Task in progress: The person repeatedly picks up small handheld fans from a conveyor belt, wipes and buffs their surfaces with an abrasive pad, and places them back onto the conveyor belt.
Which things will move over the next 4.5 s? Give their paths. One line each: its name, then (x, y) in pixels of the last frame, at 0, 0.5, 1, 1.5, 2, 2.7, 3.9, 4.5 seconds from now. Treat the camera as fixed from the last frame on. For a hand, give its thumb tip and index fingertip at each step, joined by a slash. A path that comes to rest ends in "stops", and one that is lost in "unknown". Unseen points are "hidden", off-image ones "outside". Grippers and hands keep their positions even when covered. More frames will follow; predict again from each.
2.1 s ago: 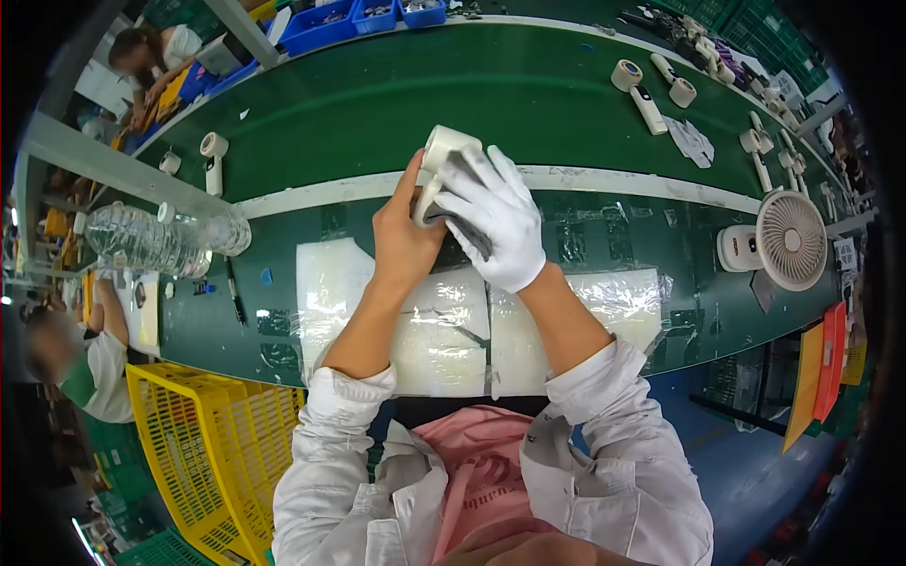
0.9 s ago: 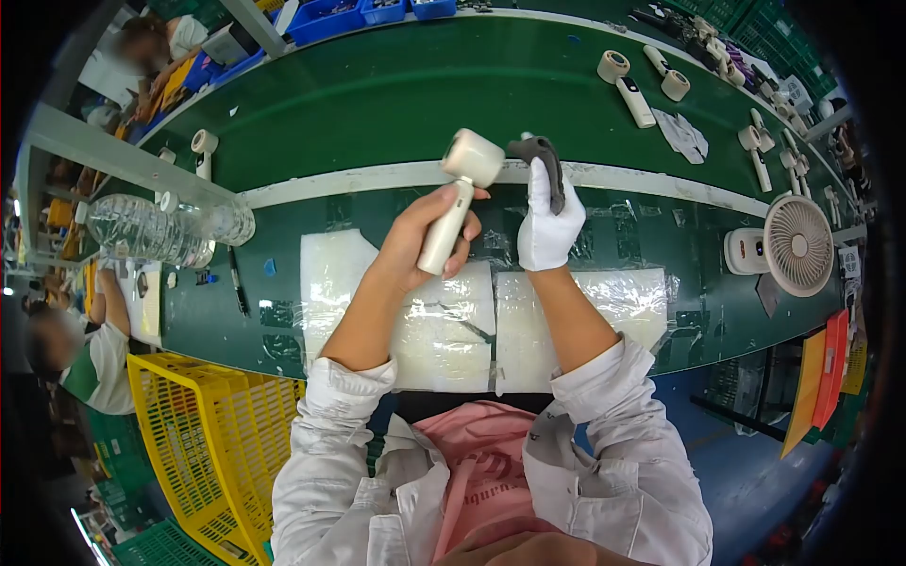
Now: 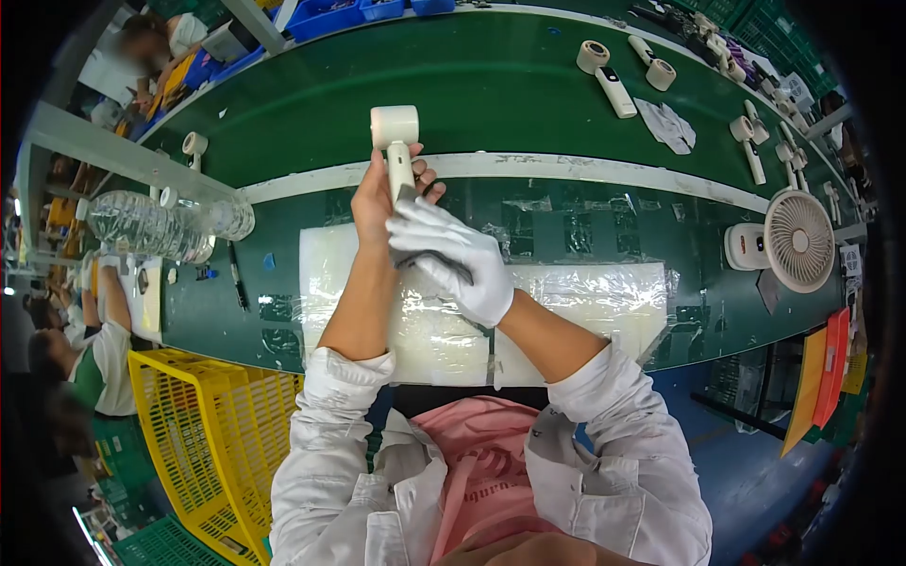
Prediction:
cream handheld fan: (399, 158) (352, 116) (347, 97) (335, 94) (234, 123) stops
cream handheld fan: (606, 78) (606, 78) (606, 78) (606, 78) (598, 68) (567, 172) (476, 173) (489, 206)
gray abrasive pad: (422, 243) (472, 197) (474, 189) (480, 180) (563, 160) (575, 148) (550, 161) (516, 186)
left hand: (370, 150)/(417, 146) (352, 152)/(353, 117) (327, 122)/(341, 126) (315, 126)/(335, 129) (560, 69)/(532, 80) (498, 170)/(487, 166) (484, 215)/(454, 148) (483, 224)/(479, 156)
right hand: (416, 258)/(399, 238) (468, 195)/(453, 189) (472, 188)/(460, 182) (483, 181)/(470, 179) (581, 150)/(567, 140) (581, 142)/(568, 135) (586, 144)/(560, 129) (511, 180)/(508, 148)

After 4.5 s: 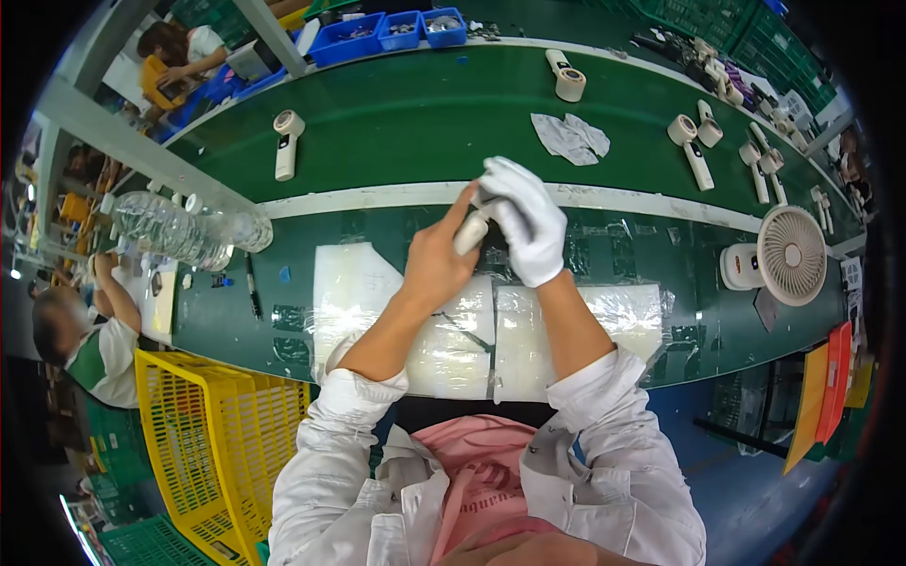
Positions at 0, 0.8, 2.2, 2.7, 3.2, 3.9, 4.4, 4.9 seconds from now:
cream handheld fan: (476, 224) (416, 195) (403, 103) (292, 131) stops
cream handheld fan: (565, 76) (565, 76) (565, 76) (580, 44) (490, 64) (472, 221) (477, 216) (503, 200)
gray abrasive pad: (501, 207) (439, 228) (511, 192) (520, 182) (526, 178) (480, 202) (536, 204) (557, 188)
left hand: (476, 244)/(472, 181) (410, 197)/(449, 184) (379, 125)/(352, 113) (499, 59)/(528, 58) (431, 90)/(411, 70) (492, 244)/(463, 181) (495, 243)/(473, 180) (480, 234)/(475, 176)
right hand: (497, 202)/(494, 174) (436, 243)/(428, 207) (533, 176)/(516, 165) (548, 169)/(520, 155) (557, 166)/(543, 154) (477, 212)/(467, 185) (567, 194)/(544, 180) (568, 181)/(555, 164)

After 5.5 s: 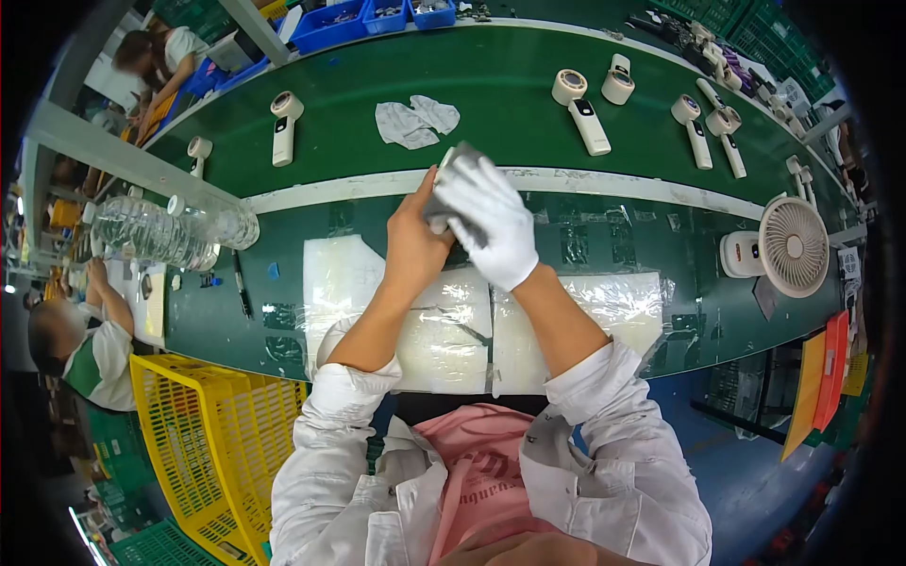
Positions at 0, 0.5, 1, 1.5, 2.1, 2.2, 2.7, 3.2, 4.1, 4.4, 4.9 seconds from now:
cream handheld fan: (446, 191) (443, 177) (422, 188) (385, 170) (299, 123) (296, 122) (267, 140) stops
cream handheld fan: (580, 110) (580, 110) (580, 110) (580, 110) (580, 110) (580, 110) (535, 98) (476, 193) (444, 195) (460, 209) (473, 183)
gray abrasive pad: (459, 191) (503, 194) (517, 184) (512, 186) (511, 184) (513, 182) (555, 171) (536, 158) (528, 170) (479, 186) (505, 181)
left hand: (452, 227)/(436, 168) (458, 219)/(425, 163) (410, 184)/(445, 163) (406, 190)/(373, 171) (317, 138)/(276, 127) (314, 139)/(273, 129) (528, 107)/(494, 107) (476, 206)/(459, 174) (463, 227)/(434, 163) (476, 239)/(457, 176) (476, 223)/(451, 175)
right hand: (455, 216)/(445, 188) (518, 184)/(498, 173) (535, 172)/(526, 159) (529, 171)/(523, 159) (529, 167)/(522, 157) (531, 168)/(524, 159) (582, 165)/(570, 151) (547, 150)/(535, 146) (554, 159)/(534, 142) (475, 196)/(465, 175) (487, 181)/(488, 165)

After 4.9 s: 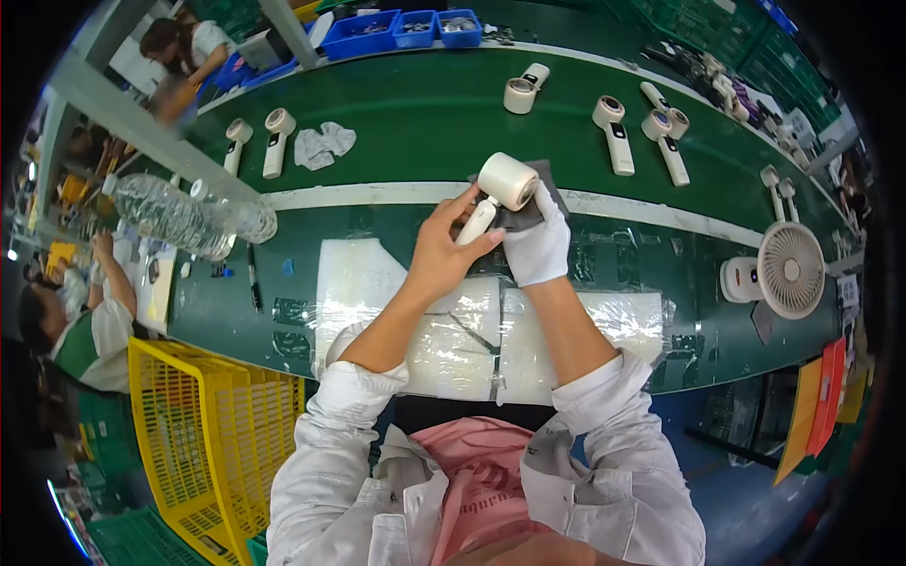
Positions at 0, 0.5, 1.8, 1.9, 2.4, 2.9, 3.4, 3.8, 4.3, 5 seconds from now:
cream handheld fan: (494, 198) (381, 186) (333, 121) stops
cream handheld fan: (524, 89) (524, 89) (487, 77) (483, 76) (440, 153) (462, 223) (477, 205) (493, 216) (426, 178) (394, 125)
gray abrasive pad: (527, 198) (442, 241) (506, 183) (514, 183) (534, 179) (470, 202) (539, 183) (522, 181) (454, 230) (448, 235)
left hand: (498, 235)/(477, 188) (405, 186)/(422, 182) (485, 95)/(456, 69) (486, 97)/(458, 71) (445, 145)/(445, 146) (480, 244)/(469, 208) (489, 253)/(463, 185) (495, 263)/(483, 188) (432, 185)/(425, 164) (397, 113)/(393, 114)
right hand: (511, 196)/(511, 182) (444, 245)/(426, 213) (531, 168)/(507, 158) (525, 175)/(512, 162) (548, 169)/(545, 159) (461, 228)/(452, 202) (531, 185)/(529, 170) (529, 181)/(508, 167) (443, 235)/(449, 194) (455, 233)/(439, 225)

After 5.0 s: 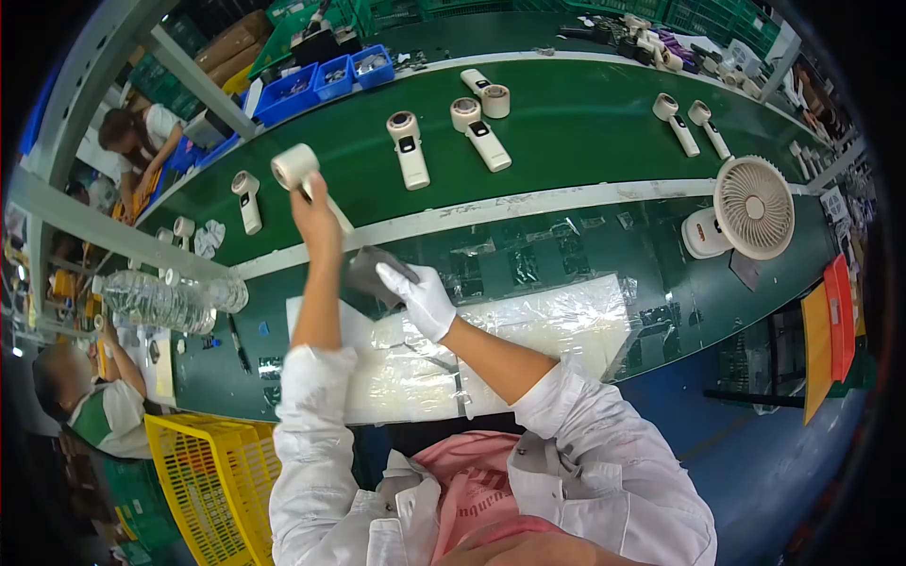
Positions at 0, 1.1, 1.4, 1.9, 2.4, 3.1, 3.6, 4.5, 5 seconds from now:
cream handheld fan: (310, 187) (204, 231) stops
cream handheld fan: (408, 149) (428, 243) (396, 245) (420, 247) (421, 243) (403, 253) (414, 242) (398, 248) (397, 268)
gray abrasive pad: (378, 275) (475, 190) (404, 247) (443, 204) (443, 199) (410, 233) (449, 200) (458, 204) (404, 238)
left hand: (313, 174)/(314, 173) (444, 273)/(427, 223) (418, 267)/(408, 228) (428, 289)/(409, 225) (425, 285)/(407, 221) (422, 286)/(400, 235) (422, 287)/(401, 228) (409, 264)/(415, 241) (422, 281)/(415, 268)
right hand: (380, 272)/(370, 266) (466, 188)/(463, 172) (400, 253)/(386, 235) (453, 199)/(437, 197) (447, 198)/(431, 193) (405, 248)/(392, 236) (453, 195)/(442, 188) (484, 186)/(464, 174) (405, 251)/(391, 233)

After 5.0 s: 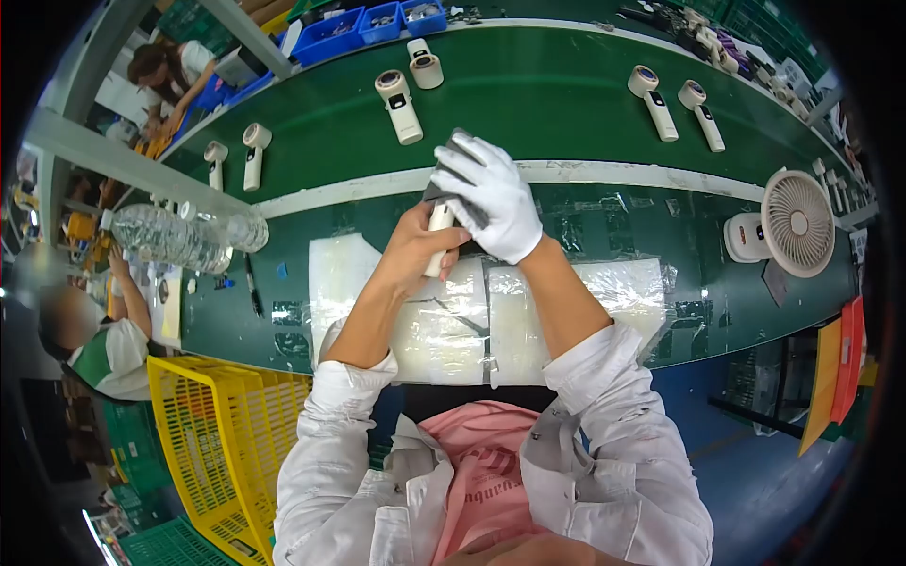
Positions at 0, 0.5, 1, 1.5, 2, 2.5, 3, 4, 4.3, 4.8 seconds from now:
cream handheld fan: (443, 215) (443, 202) (445, 217) (311, 116) (288, 144) stops
cream handheld fan: (398, 106) (398, 106) (398, 106) (398, 106) (367, 90) (438, 182) (434, 204) (435, 187) (422, 189) (520, 159)
gray abrasive pad: (454, 184) (504, 159) (490, 159) (505, 164) (508, 155) (522, 147) (451, 177) (442, 220) (515, 168) (413, 237)
left hand: (467, 234)/(459, 219) (463, 239)/(465, 204) (463, 251)/(466, 223) (333, 129)/(309, 123) (370, 119)/(344, 128) (454, 203)/(427, 152) (468, 229)/(445, 166) (451, 226)/(437, 179) (443, 203)/(438, 178) (353, 163)/(378, 148)
right hand: (453, 198)/(441, 177) (508, 147)/(490, 137) (487, 160)/(471, 152) (529, 147)/(506, 134) (533, 136)/(508, 128) (530, 141)/(526, 133) (448, 196)/(434, 173) (438, 223)/(426, 208) (543, 154)/(520, 145) (411, 227)/(403, 203)

